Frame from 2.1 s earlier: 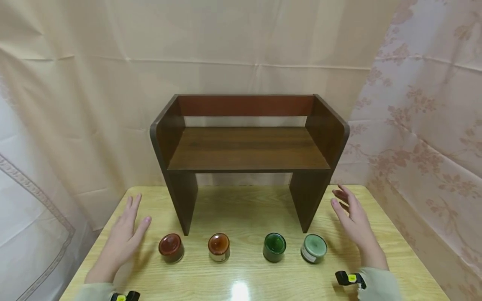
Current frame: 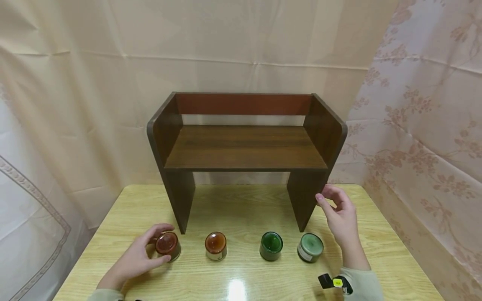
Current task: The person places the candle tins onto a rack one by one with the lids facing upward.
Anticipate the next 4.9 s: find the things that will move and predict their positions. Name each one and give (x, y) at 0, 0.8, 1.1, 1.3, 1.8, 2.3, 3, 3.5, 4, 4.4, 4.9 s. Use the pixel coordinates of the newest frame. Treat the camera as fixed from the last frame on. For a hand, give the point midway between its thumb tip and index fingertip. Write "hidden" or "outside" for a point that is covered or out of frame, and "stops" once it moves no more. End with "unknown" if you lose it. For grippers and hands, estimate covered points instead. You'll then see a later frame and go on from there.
dark amber candle jar with silver lid: (168, 247) (168, 246) (168, 246) (168, 245) (168, 242) (166, 240) (165, 238) (164, 234) (159, 230) (161, 227) (156, 221)
left hand: (173, 241) (174, 244) (174, 246) (174, 247) (172, 243) (170, 238) (170, 238) (169, 234) (164, 229) (166, 228) (163, 223)

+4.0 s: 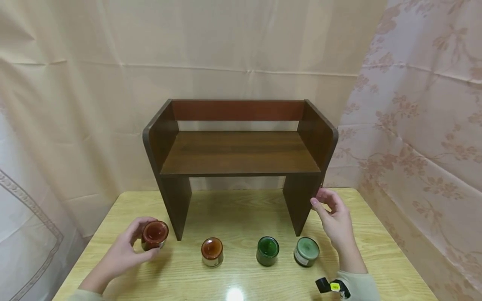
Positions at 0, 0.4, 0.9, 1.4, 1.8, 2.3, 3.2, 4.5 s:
dark amber candle jar with silver lid: (155, 236) (156, 233) (152, 227) (148, 223) (146, 220) (144, 220) (148, 214) (160, 198)
left hand: (160, 235) (162, 234) (159, 228) (154, 223) (152, 221) (151, 220) (152, 214) (160, 198)

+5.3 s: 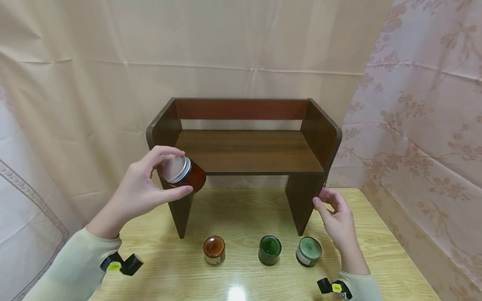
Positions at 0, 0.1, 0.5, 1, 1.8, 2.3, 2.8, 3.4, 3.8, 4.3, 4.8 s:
dark amber candle jar with silver lid: (184, 173) (187, 170) (196, 160) (199, 152) (200, 142) stops
left hand: (187, 174) (190, 170) (201, 160) (205, 150) (204, 138) (204, 136) (204, 135) (205, 136) (205, 136) (201, 136) (197, 145)

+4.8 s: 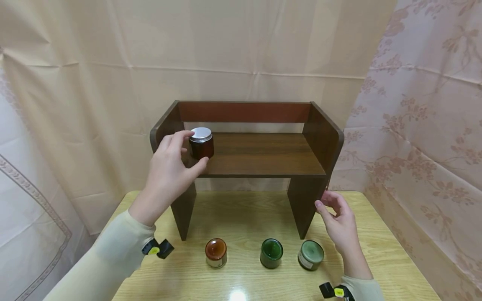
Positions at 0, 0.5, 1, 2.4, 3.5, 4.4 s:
left hand: (200, 147) (198, 166) (192, 189) (197, 219) (217, 242) (220, 249)

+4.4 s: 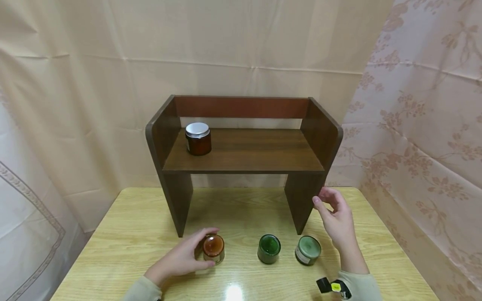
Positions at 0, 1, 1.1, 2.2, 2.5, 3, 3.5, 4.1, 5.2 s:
amber candle jar with cream label and silver lid: (214, 248) (214, 248) (214, 248) (214, 248) (212, 248) (212, 248) (211, 246) (208, 240) (205, 235)
left hand: (218, 246) (219, 246) (219, 246) (219, 250) (219, 251) (216, 250) (215, 249) (212, 241) (208, 237)

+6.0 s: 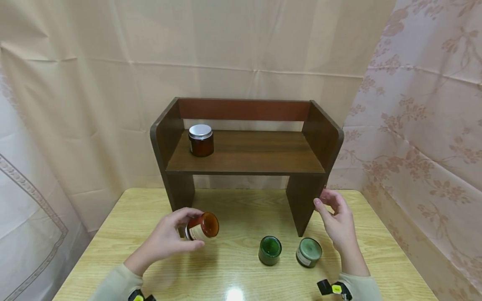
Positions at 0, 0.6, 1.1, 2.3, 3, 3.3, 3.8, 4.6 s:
amber candle jar with cream label and silver lid: (202, 227) (198, 223) (199, 223) (195, 217) (198, 213) (200, 210) (206, 197) (215, 168)
left hand: (205, 230) (202, 223) (202, 221) (199, 215) (201, 212) (204, 209) (209, 197) (220, 168)

